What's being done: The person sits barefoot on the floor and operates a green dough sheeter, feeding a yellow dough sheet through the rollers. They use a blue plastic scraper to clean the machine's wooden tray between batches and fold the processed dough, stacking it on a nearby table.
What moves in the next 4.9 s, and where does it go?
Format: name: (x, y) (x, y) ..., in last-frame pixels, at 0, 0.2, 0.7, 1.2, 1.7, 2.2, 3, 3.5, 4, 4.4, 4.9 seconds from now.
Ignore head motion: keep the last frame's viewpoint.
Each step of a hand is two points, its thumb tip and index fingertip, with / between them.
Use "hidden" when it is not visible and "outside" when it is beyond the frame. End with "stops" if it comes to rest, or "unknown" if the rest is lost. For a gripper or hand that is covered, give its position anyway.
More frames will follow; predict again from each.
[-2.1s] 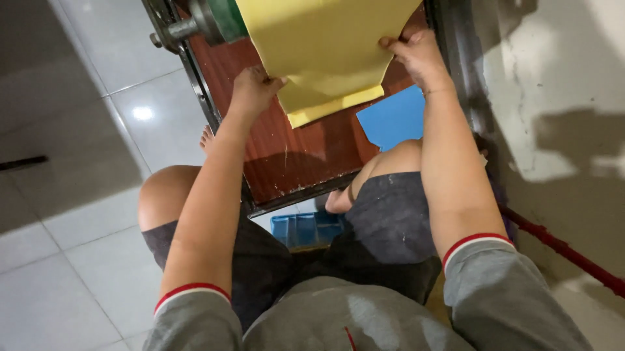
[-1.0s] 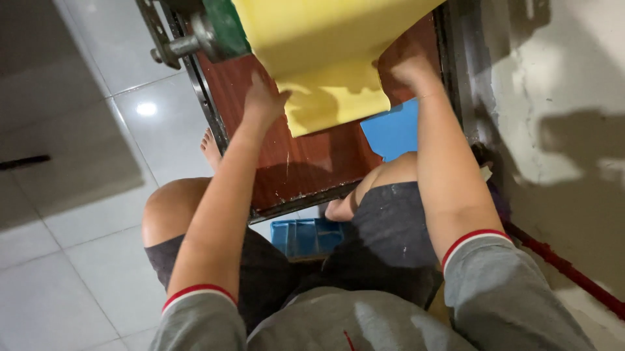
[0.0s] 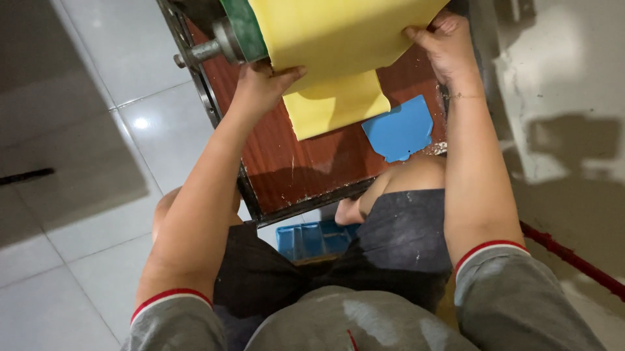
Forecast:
yellow dough sheet: (337, 54) (336, 56) (336, 63) (333, 66) (328, 65) (329, 61) (337, 58) (341, 67) (350, 59) (346, 62) (340, 66)
left hand: (304, 71)/(300, 64) (303, 80)/(297, 73) (304, 111)/(290, 107) (308, 136)/(290, 125) (297, 143)/(283, 132) (302, 79)/(286, 63) (302, 70)/(297, 65) (302, 95)/(291, 88) (312, 139)/(298, 130) (309, 146)/(297, 142) (305, 150)/(294, 145)
right hand: (405, 30)/(403, 17) (395, 47)/(392, 35) (378, 83)/(382, 77) (375, 99)/(386, 91) (375, 108)/(379, 88) (398, 51)/(407, 14) (405, 36)/(407, 23) (384, 76)/(384, 67) (380, 109)/(384, 99) (384, 118)/(391, 109) (386, 117)/(388, 99)

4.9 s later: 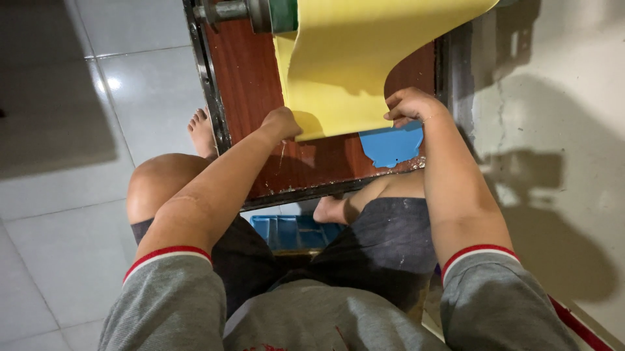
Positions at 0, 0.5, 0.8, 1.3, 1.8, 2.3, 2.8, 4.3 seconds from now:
left hand: (300, 138)/(288, 131) (308, 76)/(278, 31) (324, 48)/(320, 35) (322, 53)/(313, 61) (315, 80)/(303, 85) (316, 125)/(294, 113) (306, 136)/(292, 137) (330, 60)/(324, 58)
right hand: (385, 119)/(388, 102) (399, 72)/(429, 59) (433, 29)/(444, 15) (427, 40)/(431, 29) (397, 70)/(399, 65) (384, 105)/(400, 107) (380, 115)/(399, 120) (409, 53)/(412, 43)

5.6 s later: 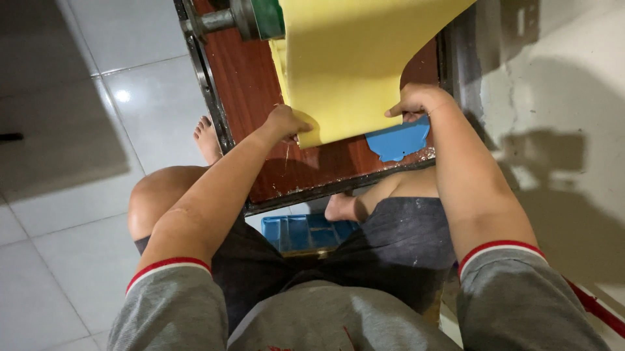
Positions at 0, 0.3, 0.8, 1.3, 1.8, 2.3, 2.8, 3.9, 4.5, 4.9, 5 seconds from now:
yellow dough sheet: (350, 63) (345, 65) (341, 66) (341, 62) (345, 58) (346, 62) (347, 67) (339, 71) (342, 64) (346, 57) (346, 57)
left hand: (309, 127)/(291, 119) (304, 134)/(294, 127) (303, 133)/(287, 122) (323, 48)/(296, 38) (316, 56)/(310, 46) (317, 93)/(303, 79) (313, 121)/(310, 102) (304, 145)/(293, 142) (315, 60)/(296, 35) (315, 52)/(311, 43) (316, 56)/(312, 48)
right hand: (385, 115)/(403, 116) (390, 116)/(398, 110) (390, 110)/(395, 102) (405, 22)/(417, 11) (405, 30)/(415, 22) (395, 61)/(396, 45) (393, 82)/(391, 67) (389, 123)/(396, 117) (402, 35)/(412, 15) (430, 14)/outside (428, 16)/(436, 1)

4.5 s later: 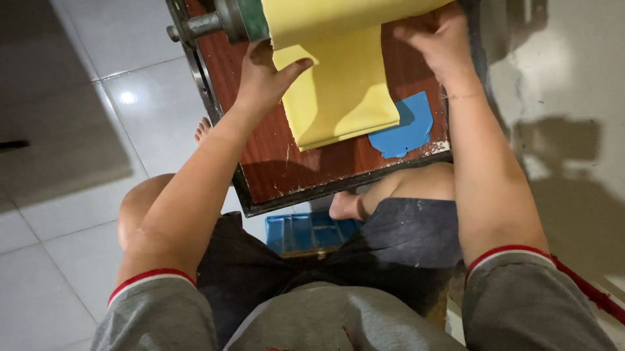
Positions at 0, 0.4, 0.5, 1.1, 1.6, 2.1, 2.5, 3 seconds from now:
yellow dough sheet: (337, 63) (340, 57) (340, 57) (345, 62) (343, 69) (335, 87) stops
left hand: (309, 60)/(289, 36) (308, 53)/(303, 44) (309, 57)/(305, 50) (313, 77)/(289, 87) (319, 115)/(296, 123) (292, 105)/(279, 118) (306, 112)/(287, 111) (291, 119)/(302, 112)
right hand: (398, 31)/(408, 10) (425, 9)/outside (423, 11)/outside (401, 42)/(408, 34) (389, 92)/(388, 83) (386, 78)/(403, 74) (354, 75)/(382, 72) (354, 73)/(367, 68)

